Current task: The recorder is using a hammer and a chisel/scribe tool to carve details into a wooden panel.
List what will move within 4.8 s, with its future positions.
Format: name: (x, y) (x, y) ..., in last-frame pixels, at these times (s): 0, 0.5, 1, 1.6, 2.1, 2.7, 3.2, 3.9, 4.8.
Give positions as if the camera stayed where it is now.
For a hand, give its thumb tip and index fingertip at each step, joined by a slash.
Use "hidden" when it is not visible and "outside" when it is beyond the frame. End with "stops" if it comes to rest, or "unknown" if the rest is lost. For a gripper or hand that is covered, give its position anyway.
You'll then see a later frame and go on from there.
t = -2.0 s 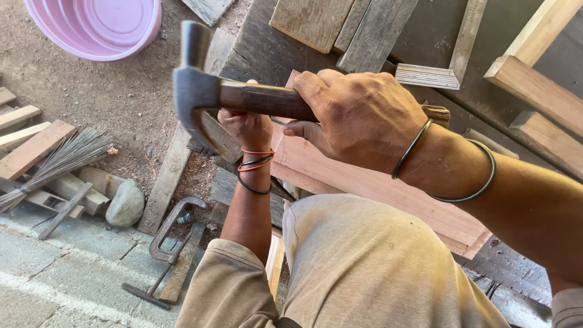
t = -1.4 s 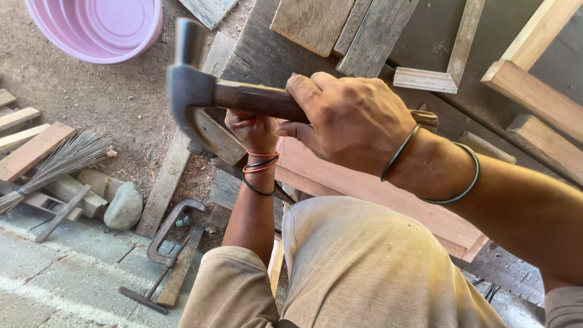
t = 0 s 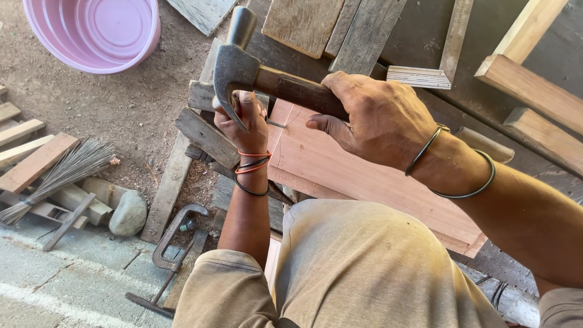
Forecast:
claw hammer with wooden handle: (286, 87) (278, 94) (264, 110) (250, 118) (274, 113) (286, 104) (284, 105) (264, 112) (273, 110)
left hand: (244, 89)/(243, 101) (245, 97)/(249, 109) (246, 103)/(249, 105) (262, 99)/(260, 107) (254, 103)/(252, 101) (242, 97)/(246, 112) (243, 96)/(248, 110) (248, 96)/(248, 99) (250, 94)/(251, 97)
right hand: (310, 127)/(330, 93) (301, 132)/(319, 98) (287, 144)/(305, 108) (279, 149)/(295, 109) (297, 145)/(314, 105) (308, 139)/(325, 95) (307, 140)/(324, 98) (290, 148)/(306, 100) (299, 145)/(312, 99)

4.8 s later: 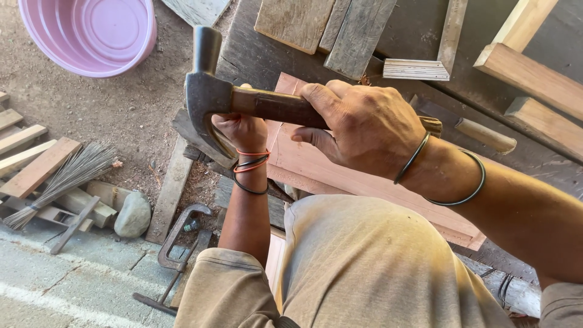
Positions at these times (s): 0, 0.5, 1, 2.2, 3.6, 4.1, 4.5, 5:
claw hammer with wooden handle: (268, 106) (270, 106) (259, 107) (272, 96) (266, 118) (280, 118) (287, 105) (290, 103)
left hand: (247, 90)/(248, 93) (247, 91)/(248, 95) (258, 87)/(256, 95) (242, 94)/(249, 111) (267, 96)/(262, 104) (267, 96)/(264, 105) (261, 94)/(260, 91) (259, 96)/(257, 90)
right hand: (295, 140)/(307, 93) (298, 142)/(312, 93) (288, 144)/(302, 95) (295, 131)/(308, 85) (294, 146)/(304, 102) (303, 149)/(314, 108) (311, 140)/(323, 96) (312, 137)/(326, 95)

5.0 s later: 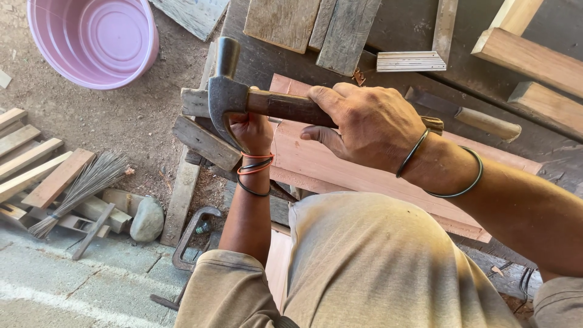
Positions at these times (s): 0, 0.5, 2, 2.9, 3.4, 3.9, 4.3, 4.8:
claw hammer with wooden handle: (280, 106) (280, 107) (272, 113) (280, 106) (277, 105) (279, 105) (283, 117) (289, 116)
left hand: (257, 99)/(255, 92) (256, 100)/(254, 93) (237, 102)/(236, 102) (244, 100)/(245, 104) (266, 89)/(262, 100) (261, 93)/(256, 95) (268, 94)/(264, 102) (270, 97)/(265, 102)
right hand: (304, 138)/(316, 95) (304, 140)/(315, 97) (299, 146)/(306, 95) (307, 141)/(316, 90) (305, 142)/(313, 89) (308, 134)/(313, 92) (309, 143)/(314, 104) (314, 144)/(321, 104)

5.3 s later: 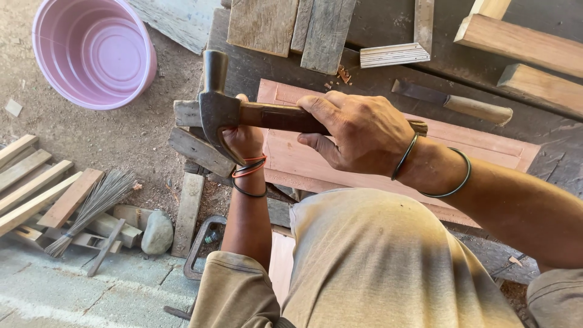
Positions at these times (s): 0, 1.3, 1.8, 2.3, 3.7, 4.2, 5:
claw hammer with wooden handle: (272, 117) (261, 123) (272, 128) (282, 111) (282, 112) (273, 124) (286, 111)
left hand: (243, 103)/(245, 97) (249, 99)/(247, 106) (256, 99)/(244, 107) (260, 106)/(258, 102) (253, 105)/(255, 107) (263, 106)/(258, 111) (251, 105)/(256, 110)
right hand: (302, 143)/(304, 101) (295, 148)/(294, 106) (301, 150)/(304, 112) (313, 139)/(317, 96) (313, 140)/(316, 98) (300, 149)/(304, 108) (314, 139)/(319, 98)

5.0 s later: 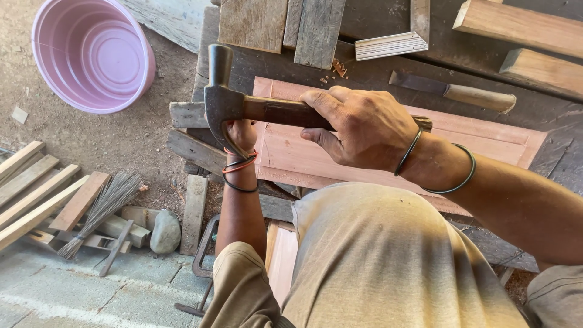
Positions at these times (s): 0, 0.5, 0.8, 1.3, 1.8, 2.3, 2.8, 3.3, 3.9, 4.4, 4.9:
claw hammer with wooden handle: (275, 110) (267, 115) (258, 116) (262, 117) (257, 119) (266, 124) (275, 107) (277, 108) (259, 124) (260, 121) (269, 114)
left hand: (245, 105)/(251, 109) (243, 106)/(246, 100) (236, 101)/(236, 103) (265, 87)/(257, 104) (241, 105)/(237, 106) (258, 105)/(253, 109) (247, 102)/(253, 108) (244, 102)/(252, 107) (252, 99)/(246, 105) (253, 95)/(246, 100) (242, 100)/(242, 96)
right hand: (304, 137)/(307, 95) (297, 142)/(301, 99) (291, 144)/(294, 98) (293, 143)/(294, 99) (290, 147)/(290, 101) (296, 148)/(296, 106) (306, 135)/(310, 91) (307, 137)/(312, 92) (294, 150)/(290, 106) (297, 149)/(291, 101) (303, 140)/(301, 94)

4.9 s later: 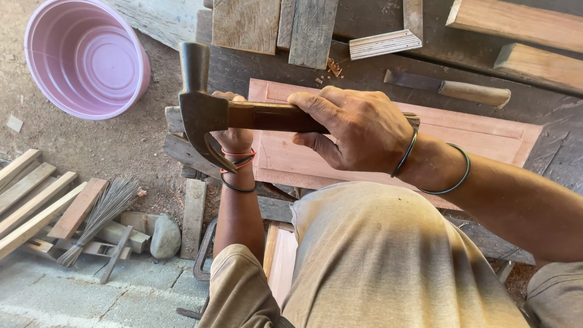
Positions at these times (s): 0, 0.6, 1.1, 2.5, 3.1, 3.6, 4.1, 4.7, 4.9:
claw hammer with wooden handle: (263, 117) (262, 118) (260, 119) (263, 122) (271, 116) (278, 109) stops
left hand: (237, 103)/(237, 99) (235, 100)/(234, 106) (249, 90)/(246, 103) (258, 100)/(254, 107) (252, 98)/(249, 100) (229, 100)/(240, 109) (227, 100)/(237, 107) (232, 102)/(237, 109) (230, 105)/(237, 108)
right hand: (298, 142)/(295, 96) (298, 144)/(293, 98) (295, 145)/(289, 100) (295, 146)/(293, 103) (299, 140)/(303, 99) (307, 136)/(310, 93) stops

